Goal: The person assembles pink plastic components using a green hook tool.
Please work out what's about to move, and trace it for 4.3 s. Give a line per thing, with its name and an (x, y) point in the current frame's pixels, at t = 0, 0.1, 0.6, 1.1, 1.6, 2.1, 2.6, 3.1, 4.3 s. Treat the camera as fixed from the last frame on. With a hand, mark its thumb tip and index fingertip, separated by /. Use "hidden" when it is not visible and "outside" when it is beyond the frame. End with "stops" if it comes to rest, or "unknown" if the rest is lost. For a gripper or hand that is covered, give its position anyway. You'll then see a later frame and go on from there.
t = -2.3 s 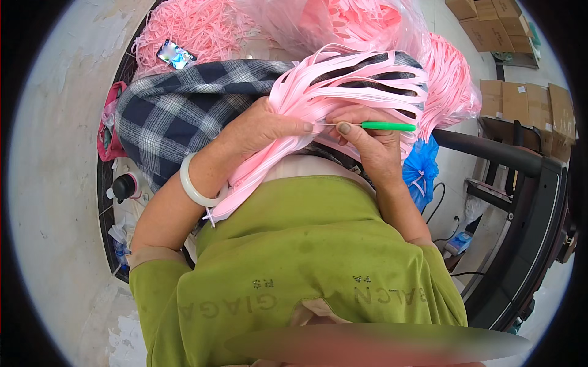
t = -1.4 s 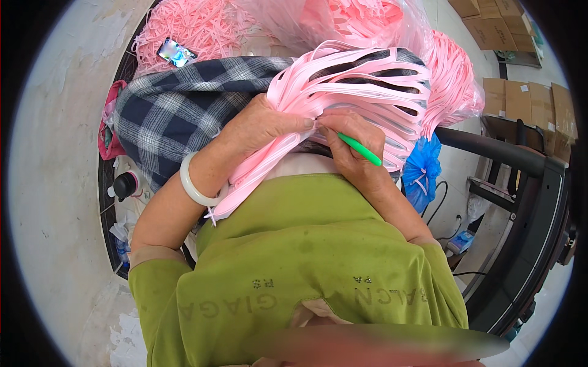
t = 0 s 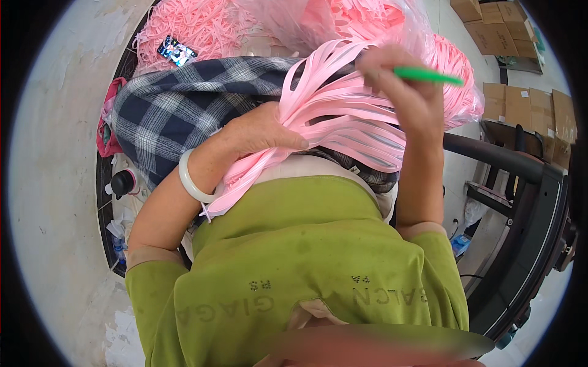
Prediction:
green hook tool: (421, 75) (410, 121) (371, 145) (356, 152) (415, 162) (526, 93) (479, 126) (437, 152) (395, 156)
bundle of pink plastic strips: (317, 106) (319, 105) (318, 110) (318, 109) (322, 106) (330, 109) (331, 115) (325, 106) (335, 117)
left hand: (311, 139)/(315, 115) (310, 144)/(319, 120) (310, 133)/(319, 112) (309, 133)/(315, 115) (313, 129)/(322, 113) (313, 141)/(317, 122) (306, 168)/(312, 140) (314, 122)/(320, 105) (337, 144)/(341, 118)
right hand: (367, 69)/(361, 62) (362, 122)/(357, 116) (332, 145)/(330, 140) (322, 145)/(321, 140) (392, 135)/(393, 129) (509, 58)/(506, 54) outside (431, 128)/(425, 122) (359, 154)/(356, 149)

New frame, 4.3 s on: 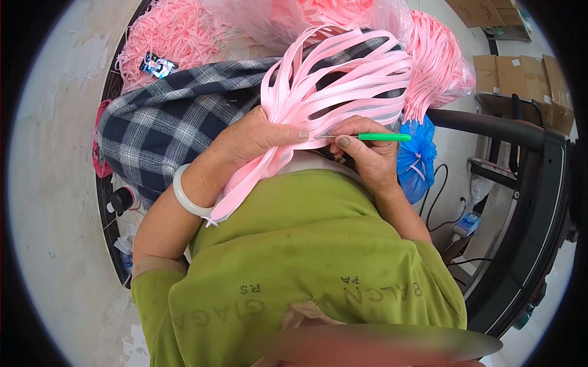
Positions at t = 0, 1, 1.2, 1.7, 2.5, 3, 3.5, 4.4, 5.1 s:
green hook tool: (378, 137) (383, 150) (378, 150) (364, 161) (393, 135) (382, 145) (383, 151) (407, 149) (514, 93)
left hand: (312, 133)/(317, 106) (314, 125)/(321, 102) (314, 126)/(321, 102) (312, 129)/(318, 108) (315, 147)/(321, 109) (314, 145)/(319, 107) (315, 142)/(320, 108) (309, 135)/(315, 107) (305, 138)/(310, 101)
right hand: (339, 140)/(335, 135) (343, 144)/(342, 141) (339, 144)/(338, 141) (334, 144)/(333, 137) (355, 134)/(347, 131) (342, 146)/(337, 142) (341, 149)/(338, 147) (374, 129)/(371, 124) (501, 71)/(498, 70)

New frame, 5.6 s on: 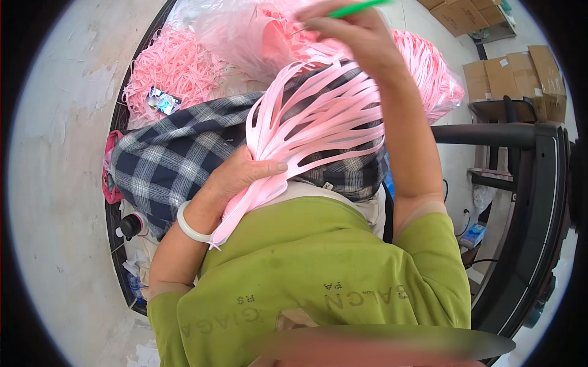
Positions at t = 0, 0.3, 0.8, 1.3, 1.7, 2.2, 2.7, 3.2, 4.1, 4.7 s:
green hook tool: (352, 9) (436, 70) (388, 82) (404, 84) (409, 134) (505, 138) (412, 133) (406, 95) (427, 99) (358, 48)
bundle of pink plastic strips: (294, 133) (291, 132) (276, 124) (298, 45) (351, 26) (427, 16) (268, 173) (263, 166) (291, 145) (283, 143)
left hand: (289, 166)/(290, 138) (281, 159)/(285, 136) (256, 148)/(264, 119) (289, 27)/(297, 24) outside outside (159, 233)/(163, 200) (155, 152)/(165, 122) (313, 88)/(313, 90) (306, 90)/(311, 90)
right hand: (306, 29)/(298, 29) (417, 61)/(410, 57) (379, 77)/(372, 74) (391, 78)/(381, 73) (387, 122)/(377, 114) (486, 118)/(478, 104) (393, 149)/(369, 146) (389, 102)/(376, 98) (420, 100)/(415, 93) (354, 67)/(337, 72)

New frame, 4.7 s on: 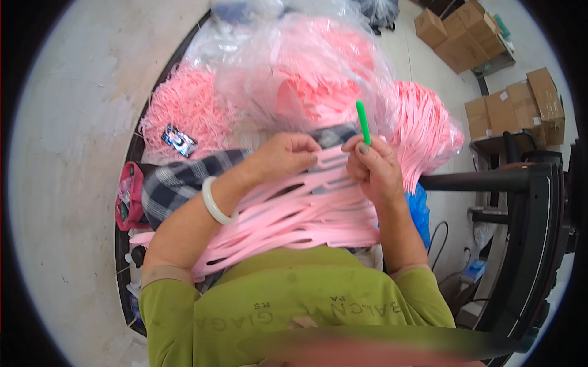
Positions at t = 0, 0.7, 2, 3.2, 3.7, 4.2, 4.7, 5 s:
green hook tool: (364, 126) (389, 158) (375, 176) (430, 134) (363, 142) (372, 143) (357, 148) (383, 142)
bundle of pink plastic strips: (294, 209) (279, 189) (280, 190) (282, 193) (273, 194) (276, 195) (288, 196) (288, 194)
left hand: (316, 159)/(320, 158) (316, 143)/(318, 145) (315, 140)/(316, 141) (310, 132)/(314, 135) (312, 132)/(314, 137) (309, 120)/(310, 127) (316, 127)/(322, 134) (317, 119)/(322, 128)
right hand: (359, 145)/(344, 149) (354, 152)/(349, 146) (349, 151)/(349, 146) (408, 127)/(404, 122) (329, 142)/(327, 136) (336, 149)/(333, 147) (341, 126)/(339, 118) (347, 133)/(344, 124)

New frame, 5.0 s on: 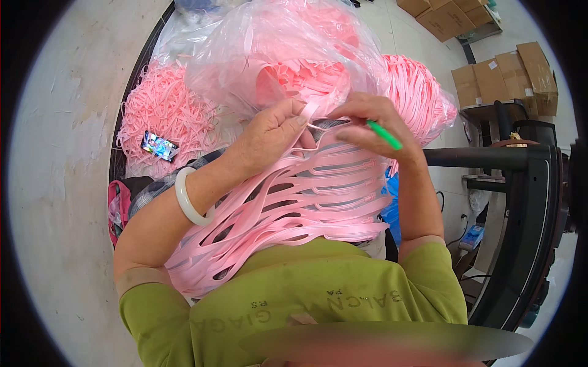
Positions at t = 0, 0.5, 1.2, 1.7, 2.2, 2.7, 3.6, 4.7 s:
green hook tool: (382, 133) (376, 104) (385, 86) (366, 97) (378, 112) (379, 126) (393, 116) (354, 125)
bundle of pink plastic strips: (285, 202) (290, 195) (290, 195) (289, 194) (289, 188) (297, 193) (283, 192) (275, 199)
left hand: (307, 116)/(314, 123) (312, 116)/(312, 120) (314, 149)/(312, 147) (307, 139)/(306, 138) (317, 116)/(319, 117) (332, 117)/(326, 115) (300, 129)/(298, 135) (302, 139)/(297, 119)
right hand: (342, 126)/(337, 115) (348, 93)/(352, 93) (349, 87)/(350, 84) (337, 101)/(337, 102) (342, 115)/(346, 116) (338, 118)/(342, 113) (371, 102)/(372, 101) (321, 130)/(314, 129)

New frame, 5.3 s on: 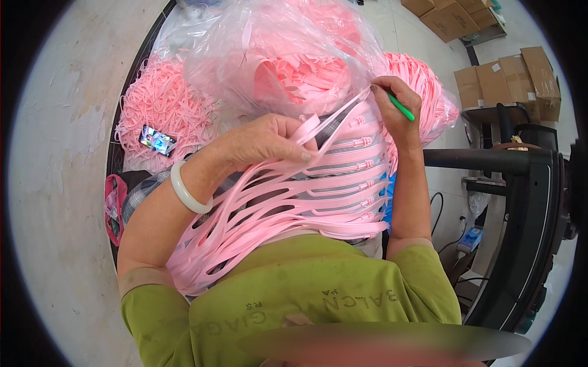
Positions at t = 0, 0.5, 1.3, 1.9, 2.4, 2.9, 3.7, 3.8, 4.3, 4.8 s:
green hook tool: (399, 106) (421, 91) (376, 131) (403, 120) (334, 145) (358, 150) (381, 130) (360, 132) (339, 114) (366, 93)
left hand: (309, 163)/(314, 156) (302, 133)/(305, 132) (300, 129)/(303, 126) (303, 115)/(308, 120) (306, 116)/(317, 113) (313, 125)/(318, 128) (319, 118)/(333, 111) (323, 120)/(334, 120) (321, 122)/(326, 127) (324, 127)/(331, 119)
right hand: (375, 88)/(374, 84) (412, 73)/(406, 87) (337, 125)/(335, 134) (377, 99)/(361, 109) (320, 140)/(315, 125) (337, 143)/(346, 136) (358, 130)/(360, 115) (346, 131)/(344, 112) (339, 116)/(335, 103) (366, 91)/(367, 82)

